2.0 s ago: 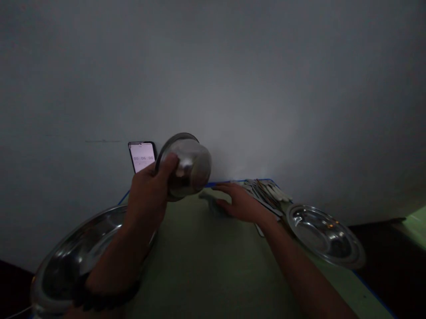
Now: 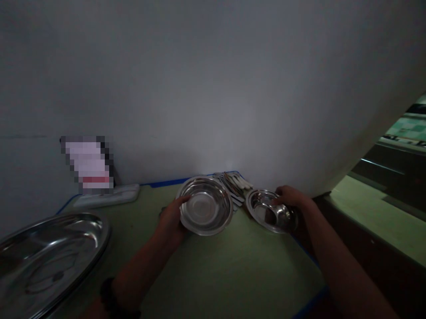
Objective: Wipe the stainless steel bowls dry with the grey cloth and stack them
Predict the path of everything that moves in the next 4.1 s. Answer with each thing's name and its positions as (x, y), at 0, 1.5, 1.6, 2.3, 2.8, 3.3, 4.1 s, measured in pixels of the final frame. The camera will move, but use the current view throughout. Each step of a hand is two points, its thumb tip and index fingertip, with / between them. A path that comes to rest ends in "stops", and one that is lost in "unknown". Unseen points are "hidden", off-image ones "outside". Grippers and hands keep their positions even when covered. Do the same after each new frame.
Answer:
medium stainless steel bowl: (205, 206) (202, 205) (218, 205) (264, 208) (266, 219) stops
small stainless steel bowl: (271, 211) (205, 202) (219, 202) (264, 205) (266, 217) stops
larger stainless steel bowl with label patch: (47, 264) (47, 264) (47, 264) (47, 264) (47, 264) outside (115, 202)
left hand: (192, 198)/(196, 196) (198, 193)/(194, 186) (205, 193)/(208, 187) (220, 210)/(224, 206) (122, 210)/(106, 221) (102, 246)/(83, 263) (79, 229)/(109, 220)
right hand: (274, 202)/(274, 200) (211, 191)/(210, 184) (223, 191)/(221, 185) (266, 197)/(268, 199) (182, 221)/(183, 205) (176, 236)/(177, 217) (174, 180)/(161, 197)

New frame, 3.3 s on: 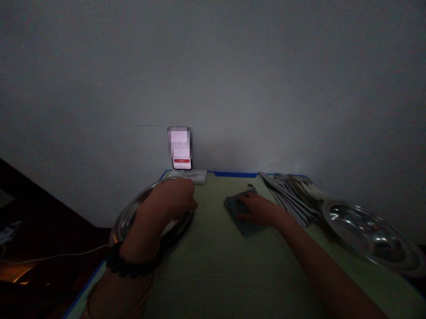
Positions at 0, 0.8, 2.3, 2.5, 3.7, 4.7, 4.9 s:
grey cloth: (245, 214) (245, 214) (273, 160) (252, 163) (270, 158) (257, 168) (265, 163)
larger stainless steel bowl with label patch: (152, 217) (203, 175) (228, 174) (242, 179) (245, 181) (246, 211) (239, 191)
left hand: (194, 205)/(187, 211) (190, 188)/(201, 187) (216, 149)/(216, 145) (229, 151)/(232, 147) (236, 154)/(241, 147) (252, 172)/(261, 168) (243, 160)/(249, 154)
right hand: (239, 217)/(237, 201) (247, 166)/(230, 180) (276, 159)/(270, 162) (253, 161)/(246, 162) (252, 173)/(263, 149) (250, 175)/(253, 167) (250, 168)/(255, 168)

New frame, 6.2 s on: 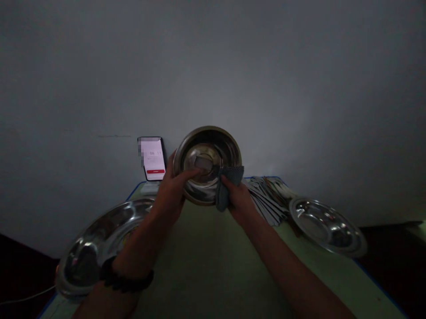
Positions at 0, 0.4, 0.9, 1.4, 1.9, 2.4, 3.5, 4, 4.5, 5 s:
grey cloth: (228, 184) (232, 165) (231, 175) (237, 172) (243, 169) (225, 184) (236, 179) (241, 177) (230, 181) (214, 185)
larger stainless steel bowl with label patch: (207, 166) (203, 200) (201, 197) (209, 170) (211, 191) (207, 164) (205, 167) (215, 173) (201, 174) (200, 163)
left hand: (199, 167)/(190, 148) (197, 171)/(204, 162) (200, 168)/(206, 161) (197, 164)/(188, 144) (200, 169)/(206, 156) (203, 167)/(177, 139) unknown
right hand: (221, 177)/(219, 178) (225, 174)/(231, 162) (232, 170)/(236, 168) unknown

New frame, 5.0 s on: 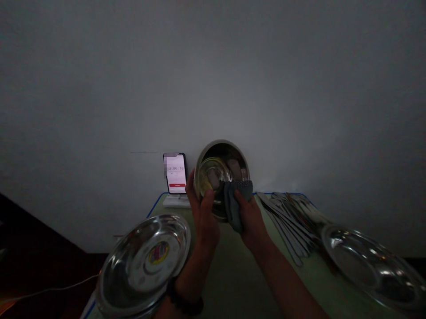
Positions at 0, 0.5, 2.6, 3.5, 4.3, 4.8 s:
grey cloth: (235, 201) (254, 187) (245, 190) (256, 190) (231, 186) (245, 186)
larger stainless steel bowl with label patch: (222, 179) (230, 216) (241, 205) (217, 191) (219, 210) (221, 200)
left hand: (208, 189)/(195, 171) (215, 188)/(223, 185) (217, 176)/(225, 181) unknown
right hand: (235, 188)/(235, 188) (245, 183)/(256, 184) (226, 201)/(222, 175) (255, 208)/(242, 204) (241, 199)/(235, 169) (256, 185)/(244, 166)

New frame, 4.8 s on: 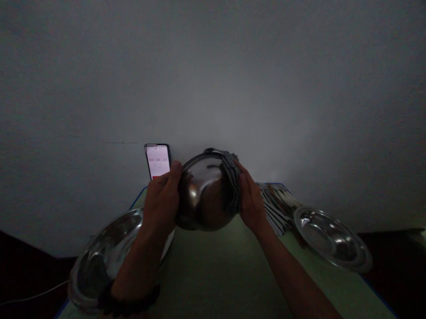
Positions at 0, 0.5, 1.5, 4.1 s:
grey cloth: (230, 177) (221, 182) (220, 187) (255, 183)
larger stainless steel bowl with label patch: (206, 191) (201, 173) (200, 179) (217, 209)
left hand: (182, 161)/(184, 187) (172, 169)/(191, 161) (169, 165)/(192, 175) (189, 166)/(192, 182)
right hand: (240, 176)/(229, 158) (211, 196)/(227, 168) (217, 195)/(225, 166) (247, 169)/(240, 175)

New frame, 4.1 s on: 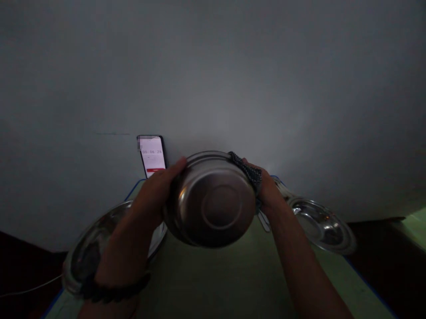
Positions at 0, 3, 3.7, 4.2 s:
grey cloth: (250, 174) (240, 188) (246, 170) (218, 212)
larger stainless steel bowl with label patch: (212, 199) (214, 160) (209, 180) hidden
left hand: (182, 157)/(186, 173) (182, 167)/(195, 175) (183, 168)/(188, 166) unknown
right hand: (241, 160)/(235, 166) (236, 172)/(230, 168) (255, 162)/(242, 156) (231, 199)/(227, 194)

